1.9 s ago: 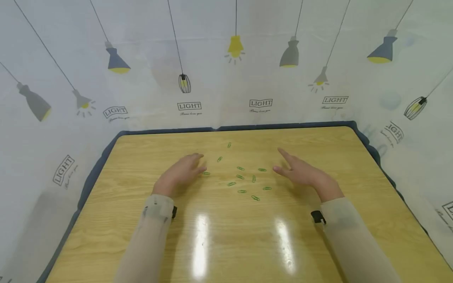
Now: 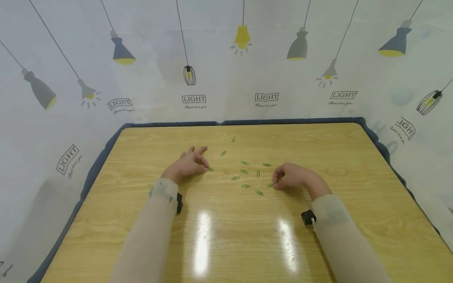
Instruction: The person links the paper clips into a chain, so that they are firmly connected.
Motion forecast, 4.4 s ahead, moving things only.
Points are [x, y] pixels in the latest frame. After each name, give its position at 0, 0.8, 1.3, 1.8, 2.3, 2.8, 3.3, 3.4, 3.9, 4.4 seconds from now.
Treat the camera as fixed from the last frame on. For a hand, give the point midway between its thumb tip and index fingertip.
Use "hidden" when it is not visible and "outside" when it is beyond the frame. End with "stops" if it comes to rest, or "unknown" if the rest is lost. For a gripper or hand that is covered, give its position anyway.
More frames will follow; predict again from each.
green paper clip: [210, 169] [215, 156] [233, 157] [239, 163] [242, 164] [242, 165] [244, 166] [244, 165] stops
green paper clip: [270, 186] [274, 172] [265, 163] [256, 159] [248, 162] stops
left hand: [209, 169] [215, 159] [233, 158] [237, 162] [241, 161] [240, 163] [243, 164] stops
right hand: [272, 183] [274, 170] [267, 160] [259, 158] [251, 161] stops

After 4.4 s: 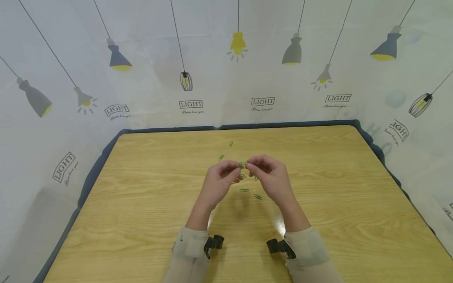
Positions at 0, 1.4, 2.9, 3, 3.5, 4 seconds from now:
right hand: [246, 163] [247, 163] [247, 163] [246, 162] [245, 164] [254, 187]

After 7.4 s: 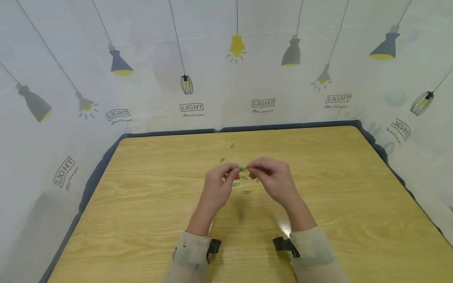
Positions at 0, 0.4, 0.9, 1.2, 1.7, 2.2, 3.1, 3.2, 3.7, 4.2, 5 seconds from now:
green paper clip: [246, 168] [246, 163] [249, 162] [243, 164] [237, 161] [233, 160] [235, 163] [234, 162] [235, 157] [240, 158] [241, 165]
green paper clip: [266, 170] [266, 170] [266, 170] [266, 170] [266, 170] [266, 170] [265, 172] [265, 171] [259, 140] [252, 147] [245, 160]
left hand: [241, 169] [238, 166] [245, 165] [245, 164] [236, 162] [231, 160] [233, 162] [233, 162] [233, 156] [238, 157] [240, 164]
right hand: [247, 167] [249, 163] [251, 162] [246, 163] [242, 158] [263, 156] [266, 170] [266, 170] [259, 141] [253, 146] [248, 161]

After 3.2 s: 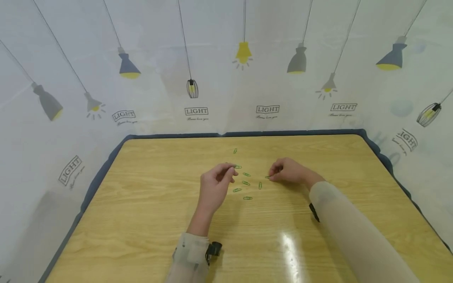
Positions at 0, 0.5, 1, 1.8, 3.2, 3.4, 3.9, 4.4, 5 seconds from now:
green paper clip: [238, 167] [238, 162] [243, 163] [244, 170] [243, 170] [244, 171] [244, 172] [248, 173] hidden
green paper clip: [268, 177] [263, 145] [256, 152] [249, 165] [248, 170] [248, 170] [251, 171] [252, 167] [250, 166]
left hand: [236, 166] [237, 161] [242, 161] [243, 169] [243, 170] [244, 170] [243, 171] [251, 174] [249, 167]
right hand: [269, 176] [263, 146] [257, 151] [252, 165] [251, 170] [252, 169] [255, 168] [255, 165] [252, 164]

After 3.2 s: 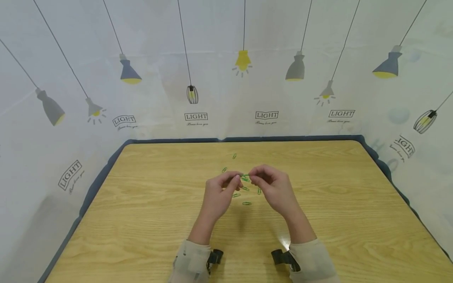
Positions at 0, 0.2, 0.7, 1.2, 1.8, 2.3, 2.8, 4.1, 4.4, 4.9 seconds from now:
green paper clip: [246, 175] [247, 175] [249, 176] [250, 172] [248, 170] [247, 170] [247, 171] [237, 167] stops
left hand: [242, 175] [242, 175] [242, 176] [250, 179] [248, 172] [247, 171] [248, 172] [238, 169] stops
right hand: [250, 175] [250, 174] [253, 173] [253, 170] [251, 169] [249, 169] [249, 169] [258, 185] stops

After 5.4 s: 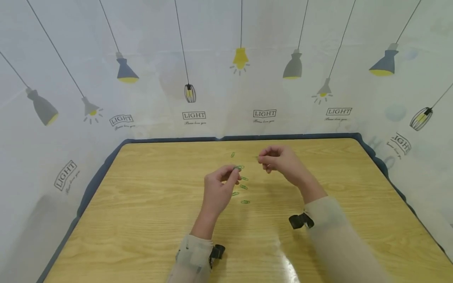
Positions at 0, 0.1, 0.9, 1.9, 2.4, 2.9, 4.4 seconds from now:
green paper clip: [240, 167] [240, 168] [243, 170] [242, 172] [245, 175] hidden hidden
green paper clip: [257, 157] [254, 155] [249, 170] [252, 173] [251, 172] [248, 175] [234, 169]
left hand: [240, 169] [241, 169] [245, 171] [242, 172] [248, 177] [248, 175] [234, 168]
right hand: [257, 159] [255, 157] [252, 168] [254, 170] [253, 170] [250, 173] [243, 173]

